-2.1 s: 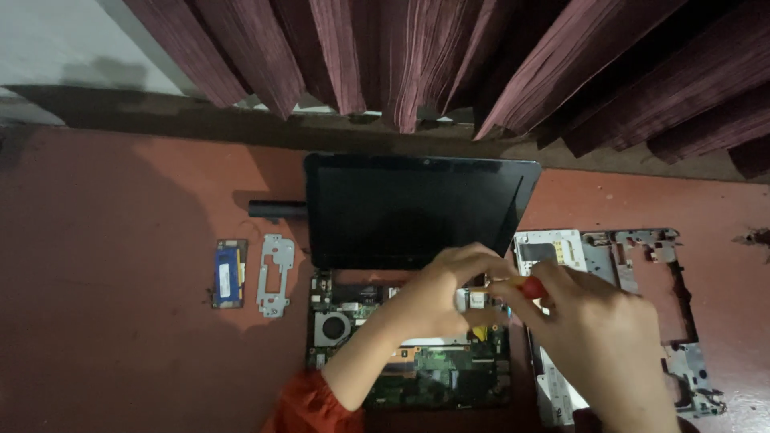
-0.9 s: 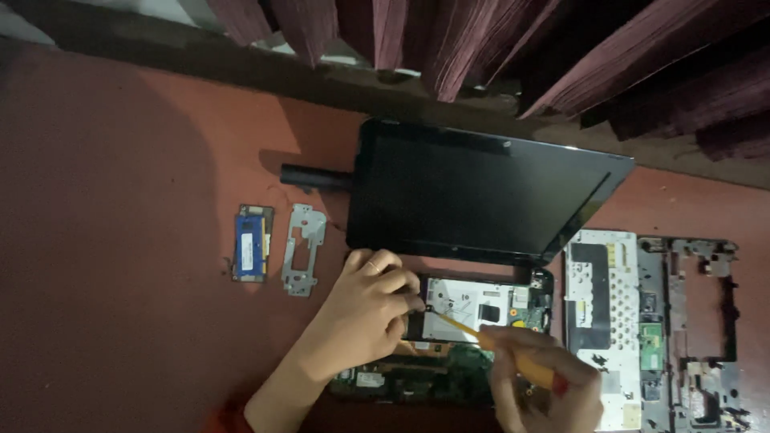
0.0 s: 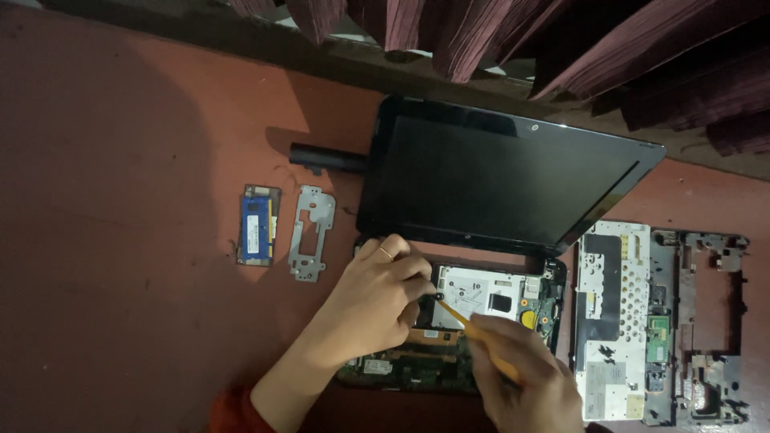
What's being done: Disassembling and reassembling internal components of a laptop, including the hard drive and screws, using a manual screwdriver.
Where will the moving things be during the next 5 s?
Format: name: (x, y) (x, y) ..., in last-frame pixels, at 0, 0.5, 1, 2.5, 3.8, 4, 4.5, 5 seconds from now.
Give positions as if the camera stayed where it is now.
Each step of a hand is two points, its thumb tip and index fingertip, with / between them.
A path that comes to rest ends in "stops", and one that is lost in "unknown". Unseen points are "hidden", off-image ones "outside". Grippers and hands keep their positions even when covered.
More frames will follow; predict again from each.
yellow screwdriver with red cap: (487, 344) (482, 325) (473, 317) (471, 326) (654, 383) (649, 411) (572, 413) (566, 384)
left hand: (411, 301)/(428, 288) (454, 347)/(470, 292) (465, 341)/(493, 296) (470, 344)/(476, 327) (463, 304)/(474, 286) (461, 308)/(464, 296) (437, 331)/(445, 300) (474, 339)/(488, 294)
right hand: (473, 347)/(473, 320) (454, 322)/(514, 346) (469, 336)/(504, 323) (446, 360)/(499, 314) (627, 386)/(682, 369) (643, 384)/(656, 391) (571, 354)/(577, 343) (476, 350)/(505, 310)

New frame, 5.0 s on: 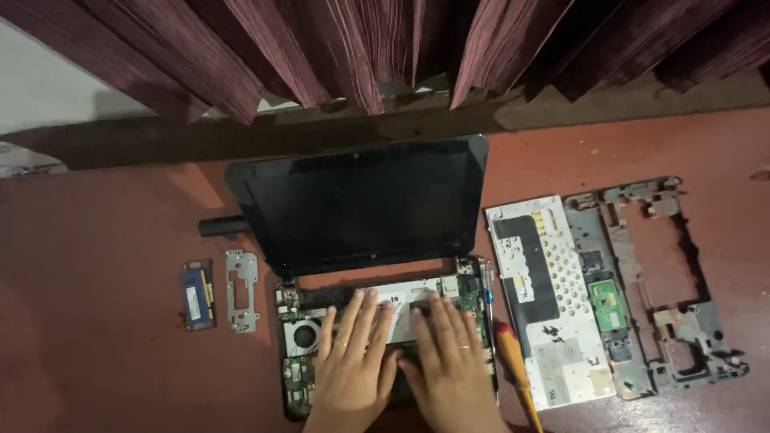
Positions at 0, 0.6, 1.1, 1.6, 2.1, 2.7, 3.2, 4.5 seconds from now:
gray laptop palm rest frame: (635, 289) (635, 289) (635, 289) (635, 289) (635, 289) (635, 289) (644, 286) (427, 373)
left hand: (394, 349)/(391, 304) (398, 348)/(399, 298) (396, 332)/(397, 290) (396, 331)/(392, 289) (400, 350)/(390, 292) (417, 359)/(398, 288) (383, 313)/(389, 288) outside/(257, 390)
right hand: (399, 358)/(414, 315) (404, 354)/(422, 310) (391, 373)/(419, 307) (381, 381)/(405, 315) (428, 353)/(423, 340) (639, 300)/(636, 276) (655, 295)/(652, 277) (438, 386)/(425, 375)

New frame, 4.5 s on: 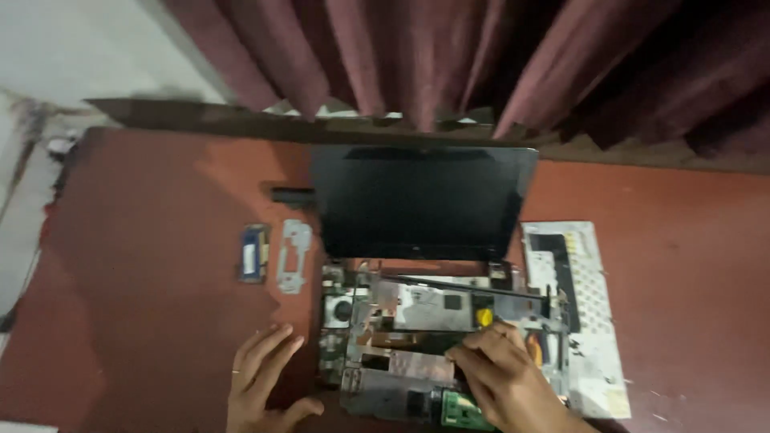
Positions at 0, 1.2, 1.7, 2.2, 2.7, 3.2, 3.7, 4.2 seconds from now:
gray laptop palm rest frame: (451, 351) (415, 326) (420, 328) (425, 329) (412, 330) stops
silver metal bracket: (292, 255) (292, 255) (302, 258) (315, 284) (425, 366) (427, 373) (423, 373) (419, 369)
left hand: (319, 395)/(300, 335) (289, 301)/(287, 249) (303, 299)/(296, 213) (336, 327)/(307, 231) (397, 385)/(392, 327) (396, 394)/(390, 361) (394, 390)/(385, 363) (400, 389)/(382, 358)
right hand: (461, 365)/(449, 353) (415, 347)/(413, 337) unknown

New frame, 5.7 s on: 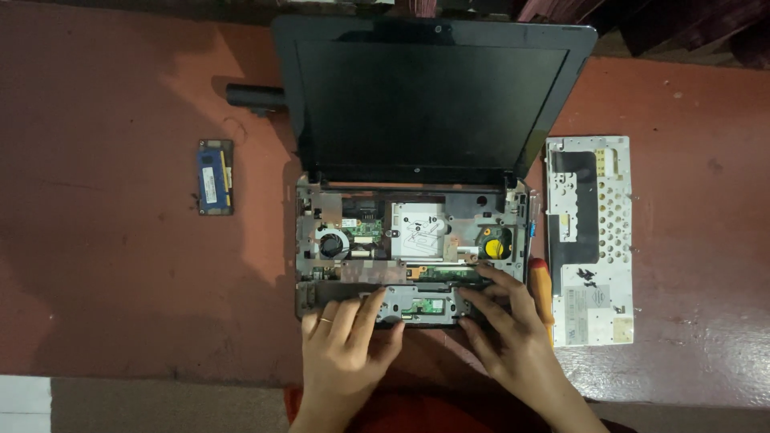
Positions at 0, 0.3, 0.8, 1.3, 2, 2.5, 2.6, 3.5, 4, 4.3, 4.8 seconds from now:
yellow screwdriver with red cap: (544, 304) (544, 304) (544, 304) (544, 304) (544, 304) (544, 304) (544, 304) (537, 309) (548, 310) (580, 349) outside
silver metal bracket: (420, 304) (421, 305) (421, 305) (421, 304) (422, 306) (422, 308) (422, 307) (437, 307) stops
left hand: (399, 321)/(382, 295) (401, 322)/(382, 295) (399, 321)/(381, 296) (397, 320)/(379, 298) (382, 329)/(369, 311) (382, 323)/(378, 308) (383, 323)/(377, 309) (328, 322)/(319, 303) (335, 317)/(338, 318) (353, 329)/(362, 328) (413, 307)/(422, 301)
right hand: (463, 323)/(461, 289) (462, 325)/(464, 290) (462, 322)/(463, 289) (465, 321)/(463, 290) (464, 326)/(477, 296) (459, 322)/(465, 293) (458, 322)/(463, 293) (529, 319)/(545, 278) (549, 330)/(587, 270) (547, 342)/(598, 326) (682, 385)/(576, 352)

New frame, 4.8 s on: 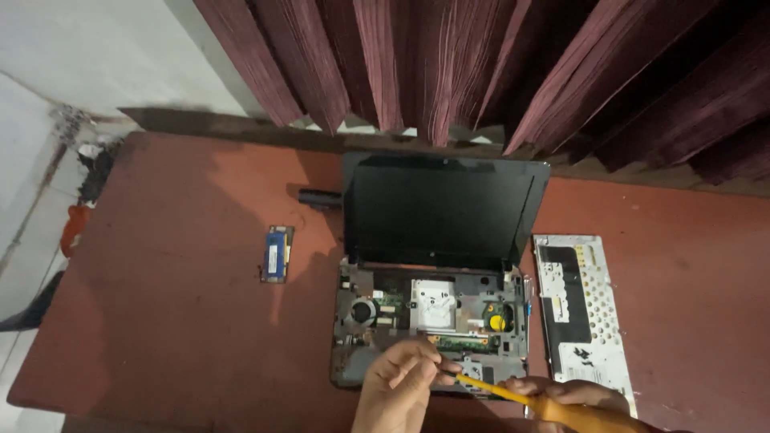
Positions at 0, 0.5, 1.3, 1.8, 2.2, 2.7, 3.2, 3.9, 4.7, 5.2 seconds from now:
yellow screwdriver with red cap: (559, 410) (560, 416) (539, 400) (539, 388) (526, 388) (505, 385) (484, 374) (464, 371) (456, 355) (448, 379)
left hand: (431, 359)/(438, 355) (436, 363)/(442, 360) (425, 345)/(435, 340) (429, 350)/(443, 345) (424, 370)/(418, 337) (418, 372)/(412, 371) (419, 370)/(411, 371) (421, 376)/(414, 371) (425, 374)/(415, 372) (437, 399)/(447, 353)
right hand: (642, 419)/(558, 392) outside/(556, 399) (567, 411)/(535, 383) (515, 376)/(598, 396) (501, 397)/(571, 393) (483, 391)/(491, 403) (467, 382)/(509, 373) (461, 385)/(463, 362) (454, 379)/(444, 352) (428, 391)/(458, 382)

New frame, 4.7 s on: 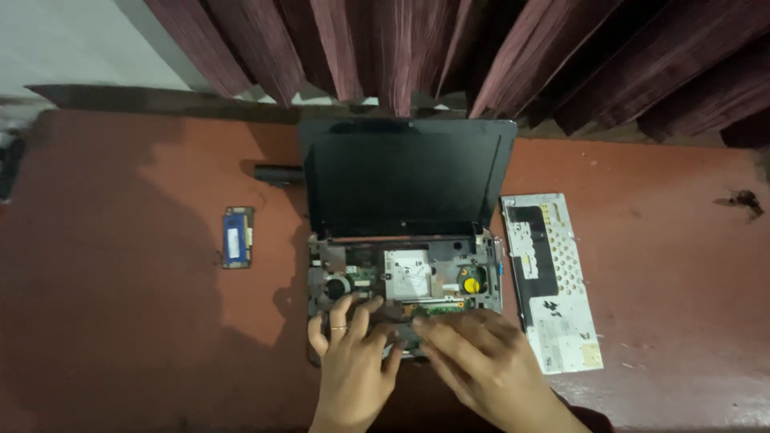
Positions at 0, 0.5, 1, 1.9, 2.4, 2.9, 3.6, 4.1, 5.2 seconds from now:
yellow screwdriver with red cap: (431, 322) (423, 348) (414, 324) (426, 336) (420, 329) (397, 340) (406, 334) (397, 334) (469, 356)
gray laptop palm rest frame: (404, 302) (404, 302) (404, 302) (404, 302) (404, 302) (404, 302) (389, 304) (390, 302) (395, 302)
left hand: (401, 344)/(391, 344) (415, 368)/(422, 321) (415, 337)/(431, 314) (417, 355)/(440, 320) (420, 333)/(437, 333) (404, 342)/(400, 326) (385, 367)/(367, 294) (381, 358)/(366, 302) (390, 359)/(372, 296)
right hand: (430, 346)/(419, 321) (406, 361)/(435, 349) (450, 353)/(407, 325) (422, 348)/(453, 337) (448, 368)/(407, 329) (374, 338)/(422, 344) (403, 347)/(419, 338) (434, 365)/(390, 347) (463, 363)/(453, 344)

